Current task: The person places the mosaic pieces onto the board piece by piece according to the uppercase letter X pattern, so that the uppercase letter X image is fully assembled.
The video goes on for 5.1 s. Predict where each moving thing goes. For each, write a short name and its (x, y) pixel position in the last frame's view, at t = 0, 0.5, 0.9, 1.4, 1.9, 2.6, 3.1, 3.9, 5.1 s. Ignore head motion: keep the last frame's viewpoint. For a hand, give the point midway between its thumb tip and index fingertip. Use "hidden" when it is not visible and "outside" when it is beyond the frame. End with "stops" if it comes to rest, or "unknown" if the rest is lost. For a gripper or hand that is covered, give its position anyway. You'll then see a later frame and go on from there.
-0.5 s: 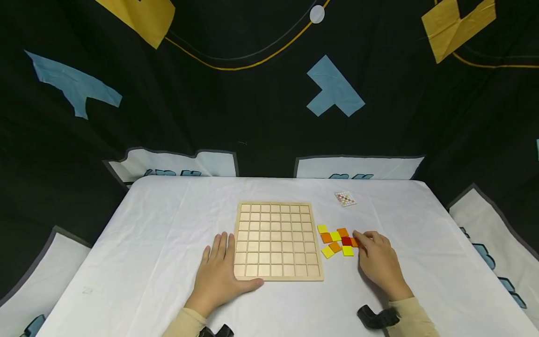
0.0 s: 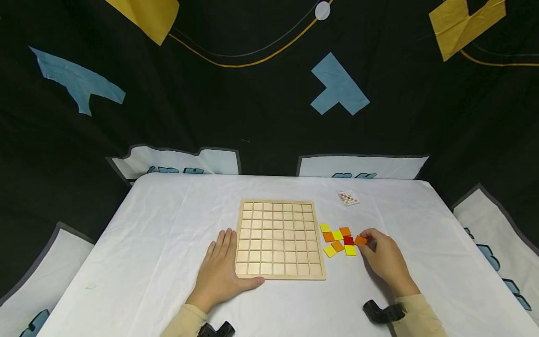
orange square tile: (360, 241) (341, 223) (299, 216) (265, 214) (256, 214) stops
orange square tile: (345, 231) (345, 231) (345, 231) (345, 231) (345, 231) (345, 231) (341, 228) (334, 224) (266, 223)
right hand: (353, 240) (333, 221) (292, 214) (258, 213) (250, 213) (268, 216) (326, 223) (325, 223) (260, 223)

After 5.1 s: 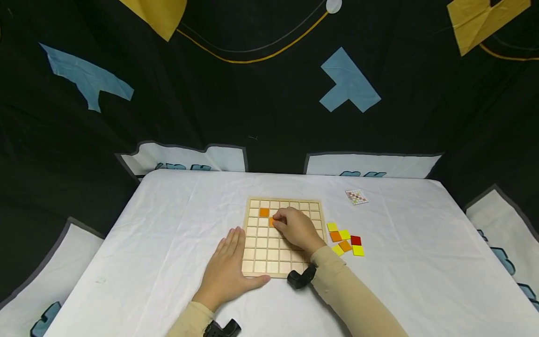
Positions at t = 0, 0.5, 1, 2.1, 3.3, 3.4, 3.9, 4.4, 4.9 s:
red square tile: (355, 241) (355, 241) hidden (325, 226) (284, 232) stops
right hand: (267, 222) (283, 227) (335, 231) (316, 227) (278, 234) (281, 235) (315, 235) (327, 235) (326, 233)

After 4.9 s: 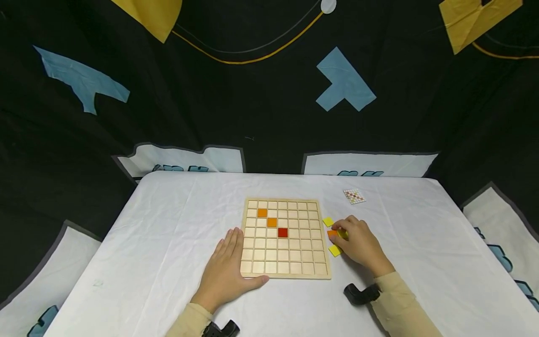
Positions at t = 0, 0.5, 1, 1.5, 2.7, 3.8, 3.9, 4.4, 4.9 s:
orange square tile: (334, 234) (336, 235) (310, 238) (295, 241) stops
right hand: (324, 233) (326, 235) (303, 239) (288, 241) (294, 244) (338, 241) (339, 242) (338, 243) (328, 240)

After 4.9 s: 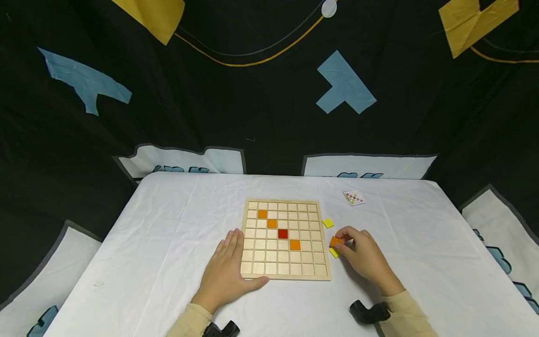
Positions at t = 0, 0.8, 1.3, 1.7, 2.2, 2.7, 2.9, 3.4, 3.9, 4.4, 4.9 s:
orange square tile: (337, 242) (308, 251) (308, 252) (308, 254) stops
yellow square tile: (328, 223) (328, 223) (328, 223) (328, 223) (328, 223) (328, 223) (328, 223) (328, 223) (328, 222) (322, 214) (306, 215)
right hand: (328, 241) (300, 251) (300, 252) (301, 253) (301, 255) (303, 257) (308, 251) (324, 226) (321, 222) (314, 214) (299, 213)

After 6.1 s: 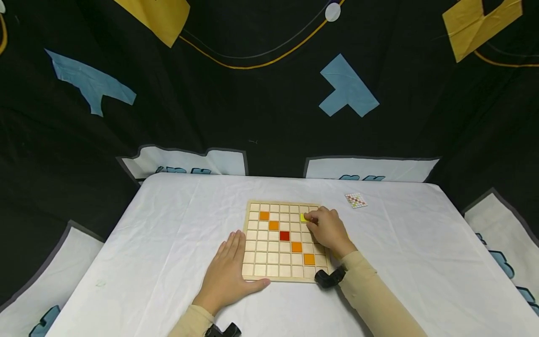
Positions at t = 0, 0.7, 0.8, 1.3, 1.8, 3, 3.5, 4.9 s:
yellow square tile: (344, 237) (344, 237) (344, 237) (342, 234) (314, 227) (295, 227) stops
right hand: (299, 219) (333, 232) (335, 234) (332, 232) (305, 225) (288, 225) (292, 231) (329, 252)

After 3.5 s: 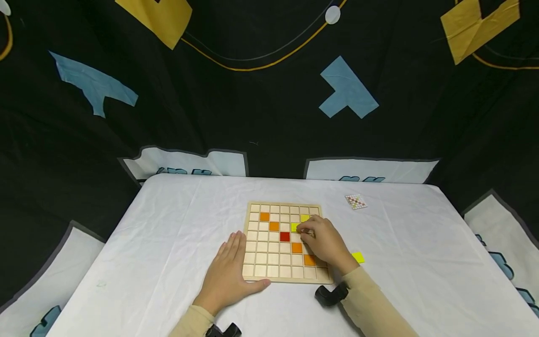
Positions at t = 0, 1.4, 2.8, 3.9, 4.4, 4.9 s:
yellow square tile: hidden (341, 254) (274, 246) stops
right hand: (292, 231) (329, 253) (264, 245) (265, 247) (286, 246) (335, 245)

